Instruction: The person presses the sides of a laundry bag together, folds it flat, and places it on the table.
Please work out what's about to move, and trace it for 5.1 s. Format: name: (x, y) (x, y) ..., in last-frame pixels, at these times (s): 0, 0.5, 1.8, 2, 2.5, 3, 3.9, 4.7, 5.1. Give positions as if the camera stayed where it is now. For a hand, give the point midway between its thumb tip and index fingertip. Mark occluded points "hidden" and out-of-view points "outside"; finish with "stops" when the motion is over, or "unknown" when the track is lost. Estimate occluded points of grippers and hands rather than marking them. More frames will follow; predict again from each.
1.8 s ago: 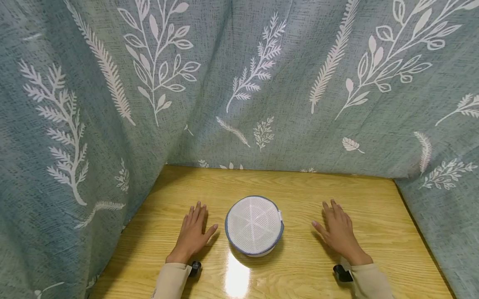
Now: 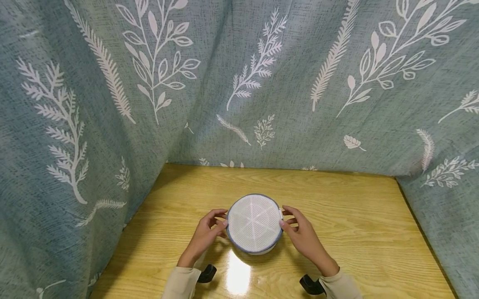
left hand: (223, 216) (226, 215) (231, 217) (231, 219) (231, 221) (231, 222) (235, 221) (250, 241) (249, 242)
right hand: (274, 213) (274, 214) (275, 217) (275, 219) (274, 220) (273, 221) (273, 220) (257, 239) (257, 240)

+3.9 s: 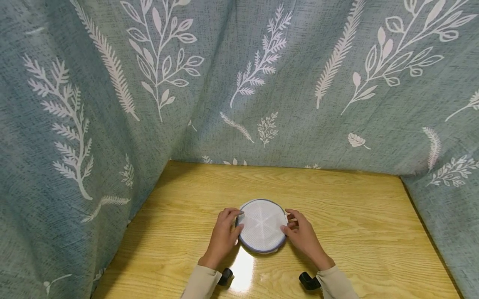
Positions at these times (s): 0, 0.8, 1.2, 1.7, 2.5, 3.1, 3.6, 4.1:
left hand: (238, 219) (253, 239) (252, 239) stops
right hand: (276, 218) (260, 237) (260, 238) (260, 238) (260, 238) (260, 239) stops

